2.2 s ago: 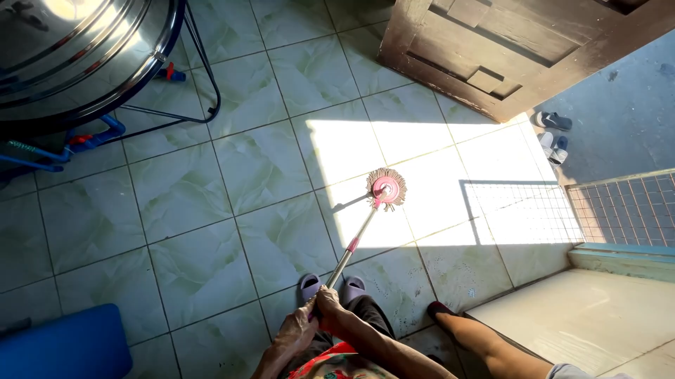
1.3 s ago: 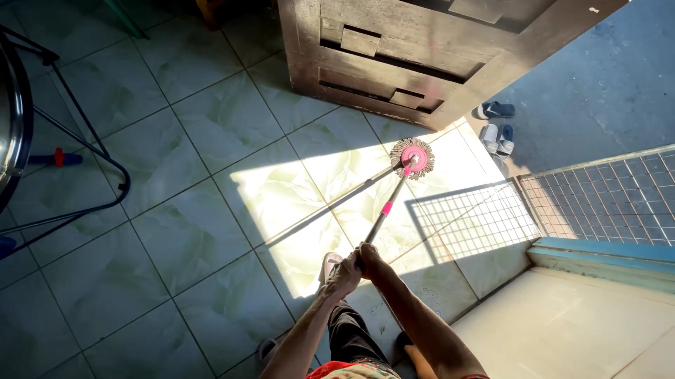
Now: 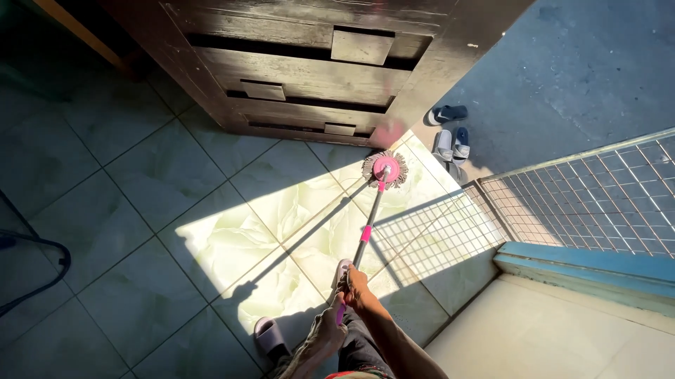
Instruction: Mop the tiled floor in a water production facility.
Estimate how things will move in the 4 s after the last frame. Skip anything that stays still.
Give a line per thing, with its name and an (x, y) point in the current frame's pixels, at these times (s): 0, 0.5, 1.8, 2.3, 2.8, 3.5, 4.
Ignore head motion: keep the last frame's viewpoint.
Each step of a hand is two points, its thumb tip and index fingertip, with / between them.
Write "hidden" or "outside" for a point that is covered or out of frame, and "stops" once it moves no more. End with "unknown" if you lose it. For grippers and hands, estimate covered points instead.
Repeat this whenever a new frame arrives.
pink spin mop: (366, 234) (399, 205) (414, 177) (402, 202) (395, 237) (382, 231) (333, 262)
left hand: (336, 328)/(333, 294) (388, 289)/(381, 263) (409, 253)/(397, 231) (401, 285)/(387, 260) (392, 335)/(379, 306) (362, 313)/(356, 293) outside/(313, 368)
right hand: (349, 263)/(348, 273) (386, 237)/(386, 248) (399, 211)/(399, 220) (388, 234)/(389, 244) (381, 273)/(381, 282) (360, 263)/(359, 275) (314, 302)/(317, 310)

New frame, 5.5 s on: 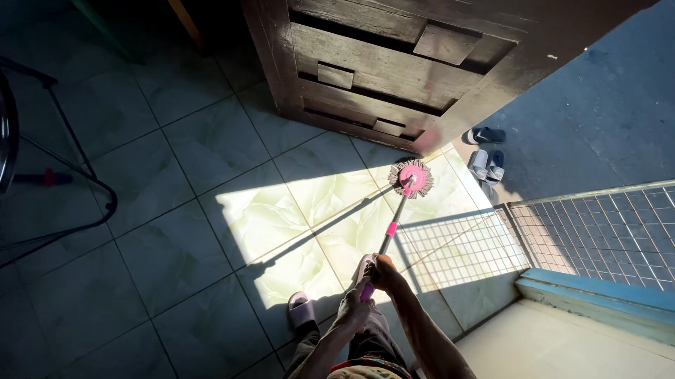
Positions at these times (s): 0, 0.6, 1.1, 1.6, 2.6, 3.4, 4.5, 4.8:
pink spin mop: (391, 228) (294, 224) (383, 224) (367, 258) (450, 193) (401, 207) (425, 234) (447, 211)
left hand: (371, 301)/(364, 274) (280, 322)/(273, 290) (350, 297)/(350, 265) (314, 317)/(314, 303) (416, 238)/(417, 220) (359, 242)/(356, 231) (388, 281)/(389, 267) (422, 253)/(422, 254)
right hand: (372, 255)/(371, 262) (284, 258)/(284, 264) (364, 245)/(366, 253) (334, 276)/(332, 280) (426, 216)/(425, 216) (368, 229)/(368, 231) (393, 257)/(393, 253) (427, 232)/(427, 226)

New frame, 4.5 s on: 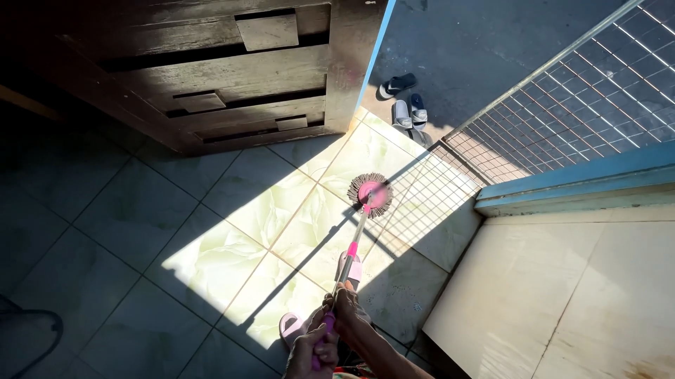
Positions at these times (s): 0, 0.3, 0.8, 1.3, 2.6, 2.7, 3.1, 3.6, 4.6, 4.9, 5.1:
pink spin mop: (352, 248) (364, 215) (364, 204) (351, 234) (350, 179) (352, 175) (342, 247) (367, 188) (390, 196) (360, 179) (356, 199)
left hand: (326, 323)/(326, 304) (354, 273)/(358, 270) (353, 267)/(351, 258) (359, 300)/(360, 298) (354, 220)/(354, 217) (355, 220)/(354, 217) (333, 322)/(332, 309) (359, 240)/(367, 245) (377, 241)/(378, 241) (356, 226)/(357, 232) (345, 256)/(344, 250)
right hand: (336, 283)/(336, 278) (358, 242)/(357, 236) (359, 231)/(359, 226) (351, 264)/(350, 256) (352, 200)/(355, 196) (354, 200)/(358, 194) (337, 287)/(334, 280) (364, 222)/(369, 214) (379, 225)/(381, 227) (356, 209)/(356, 210) (348, 234)/(348, 229)

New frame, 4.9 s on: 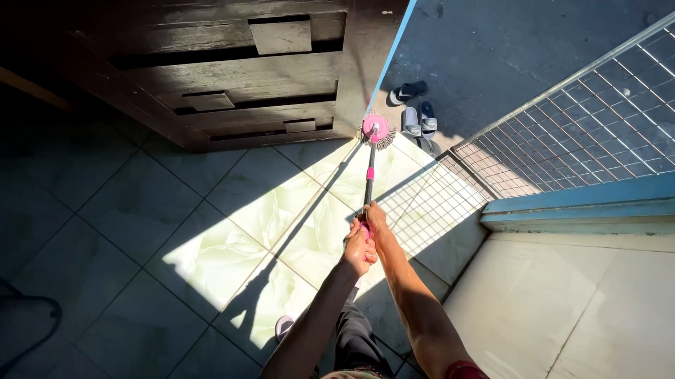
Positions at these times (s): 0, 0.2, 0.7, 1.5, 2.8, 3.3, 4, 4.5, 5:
pink spin mop: (370, 174) (364, 195) (328, 239) (268, 281) (258, 315) (243, 313) (243, 303) (238, 360) (222, 313)
left hand: (361, 223)/(362, 229) (349, 253)/(347, 247) (324, 304)/(330, 299) (256, 359)/(257, 345) outside outside (263, 375)/outside outside (247, 368)/(249, 373)
right hand: (364, 204)/(364, 205) (353, 230)/(354, 225) (327, 277)/(327, 271) (270, 317)/(280, 302) (256, 363)/(268, 343) (246, 358)/(255, 337) (262, 335)/(264, 320) outside/(266, 369) (248, 330)/(248, 329)

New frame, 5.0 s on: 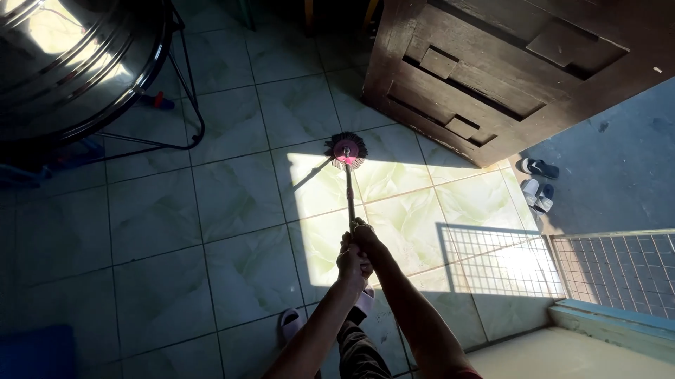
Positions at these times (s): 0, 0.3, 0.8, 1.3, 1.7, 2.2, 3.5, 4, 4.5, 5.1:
pink spin mop: (350, 196) (314, 243) (308, 229) (304, 272) (284, 237) (281, 278) (388, 264) (370, 304) (445, 266) (394, 286)
left hand: (355, 242)/(356, 246) (306, 315)/(312, 302) (305, 288)/(315, 291) (310, 343)/(319, 338) (287, 287)/(300, 297) (256, 361)/(264, 358) (343, 317)/(344, 301) (300, 350)/(307, 336) (404, 310)/(406, 298) (335, 324)/(340, 313)
right hand: (350, 226)/(350, 225) (311, 283)/(314, 279) (308, 263)/(311, 260) (306, 313)/(307, 305) (290, 269)/(291, 270) (269, 320)/(267, 332) (356, 286)/(355, 288) (333, 323)/(332, 324) (403, 287)/(402, 289) (363, 299)/(353, 298)

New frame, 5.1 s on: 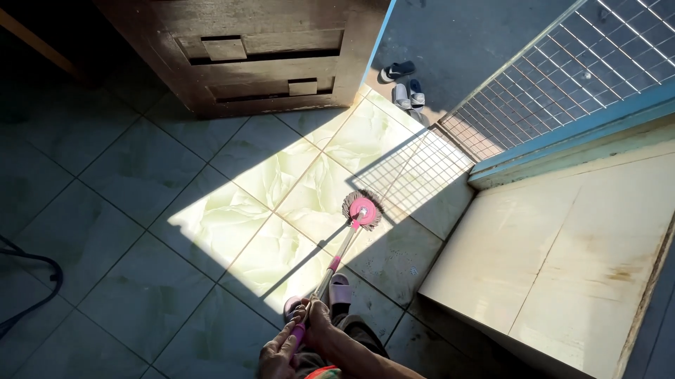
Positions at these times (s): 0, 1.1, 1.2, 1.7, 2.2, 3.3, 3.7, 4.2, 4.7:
pink spin mop: (334, 262) (405, 184) (402, 210) (418, 191) (384, 163) (424, 184) (399, 159) (446, 188) (392, 167)
left hand: (296, 335)/(298, 320) (387, 247)/(379, 238) (372, 278)/(366, 266) (406, 256)/(393, 250) (379, 226)/(379, 215) (397, 234)/(393, 228) (389, 227)/(378, 215) (428, 228)/(428, 223) (387, 226)/(380, 220)
right hand: (315, 291)/(305, 297) (381, 222)/(376, 226) (374, 246)/(370, 251) (401, 229)/(398, 233) (370, 202)/(370, 208) (399, 211)/(395, 218) (382, 190)/(381, 195) (417, 216)/(417, 217) (375, 202)/(377, 206)

